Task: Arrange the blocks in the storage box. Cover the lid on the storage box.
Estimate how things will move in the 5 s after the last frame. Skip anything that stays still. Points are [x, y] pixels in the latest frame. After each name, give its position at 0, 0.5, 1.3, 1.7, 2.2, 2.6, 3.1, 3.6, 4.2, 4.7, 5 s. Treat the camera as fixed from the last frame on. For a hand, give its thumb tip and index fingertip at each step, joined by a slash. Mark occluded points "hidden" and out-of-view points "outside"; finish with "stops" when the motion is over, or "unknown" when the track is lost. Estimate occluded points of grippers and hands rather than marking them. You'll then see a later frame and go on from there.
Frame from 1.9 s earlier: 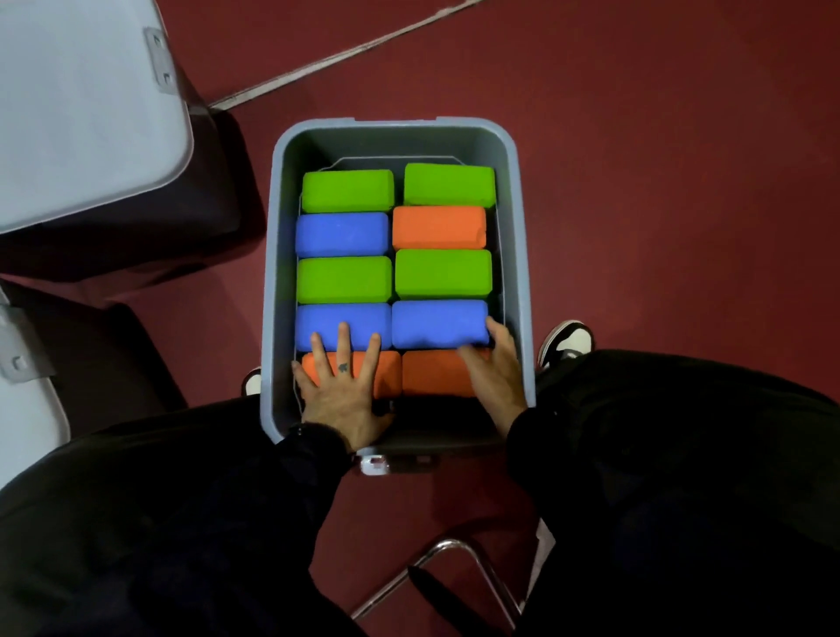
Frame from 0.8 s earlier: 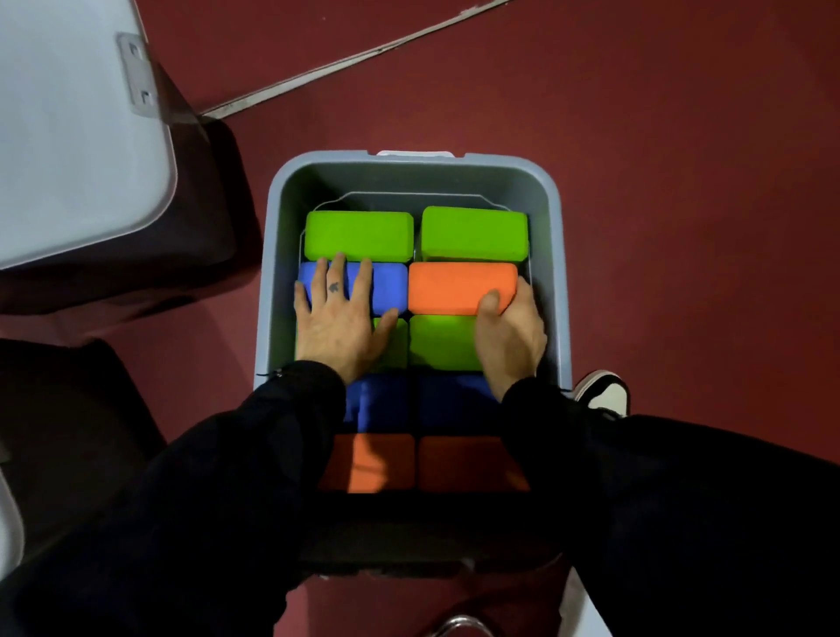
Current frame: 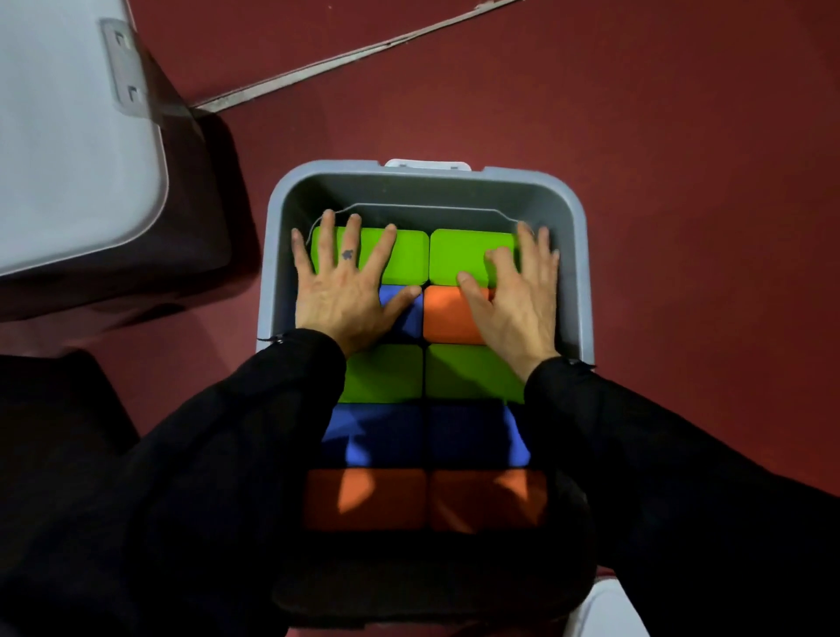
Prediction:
left hand: [414, 286]/[385, 227] [422, 297]/[392, 237] [416, 353]/[387, 290] [412, 394]/[391, 329] [418, 491]/[401, 400] [417, 481]/[403, 397] [436, 465]/[407, 393] [474, 592]/[452, 520] outside outside outside/[788, 615]
right hand: [466, 277]/[489, 269] [435, 286]/[471, 232] [465, 321]/[493, 276] [453, 368]/[471, 314] [448, 427]/[457, 383] [440, 426]/[460, 373] [460, 452]/[463, 398] [589, 597]/[560, 541] outside outside [741, 633]/[721, 611]

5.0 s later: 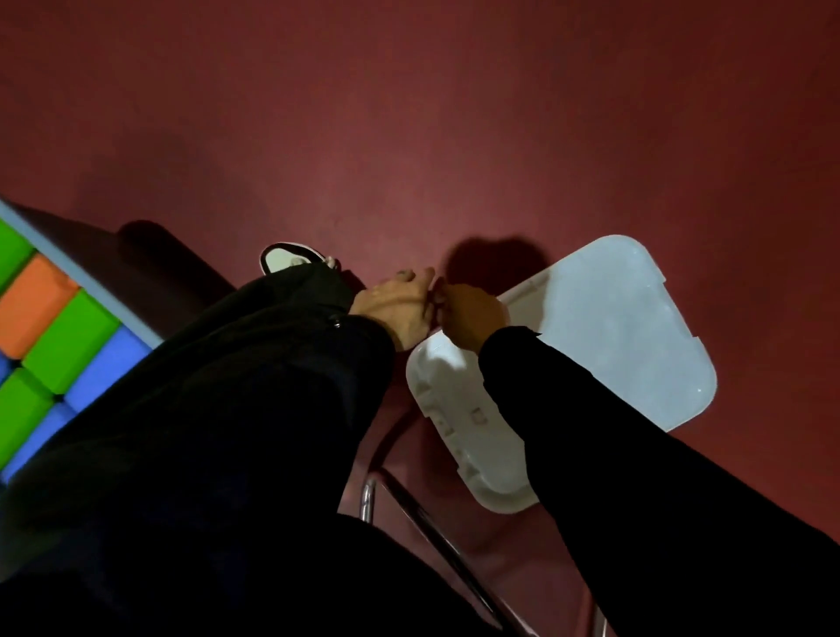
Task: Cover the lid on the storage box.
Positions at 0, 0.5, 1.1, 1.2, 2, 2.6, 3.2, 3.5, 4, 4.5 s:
grey storage box: [72, 328] [72, 328] [72, 328] [72, 328] [72, 328] [72, 328] [72, 328] [72, 328] [301, 420] [196, 386]
white plastic lid: [564, 368] [583, 374] [545, 286] [521, 272] outside outside [150, 333] [169, 326] [175, 326] [156, 354]
left hand: [436, 301]/[433, 269] [406, 328]/[416, 278] [377, 294]/[372, 262] [337, 312]/[327, 281] outside outside outside outside [3, 541]/[42, 549] [174, 459]/[211, 451]
right hand: [442, 308]/[436, 304] [447, 336]/[441, 333] [387, 210]/[416, 256] [378, 203]/[399, 258] unknown

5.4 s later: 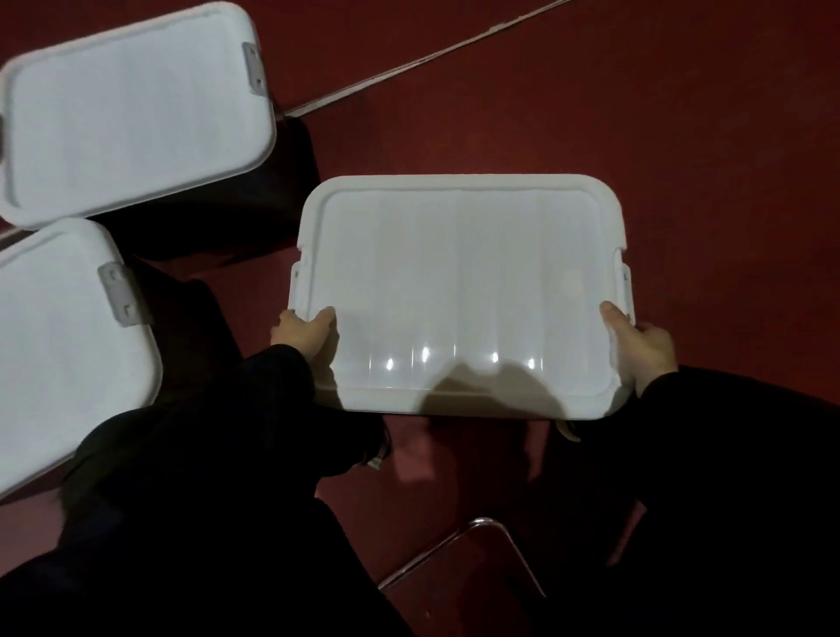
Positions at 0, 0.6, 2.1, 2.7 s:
grey storage box: [459, 341] [455, 338] [410, 203] [392, 250]
white plastic lid: [459, 296] [454, 296] [423, 190] [408, 234]
left hand: [332, 313]/[296, 321] [311, 312]/[298, 307] [394, 260]/[371, 263] [361, 320]/[355, 335]
right hand: [607, 307]/[612, 323] [616, 311]/[630, 318] [494, 288]/[495, 291] [467, 324]/[457, 339]

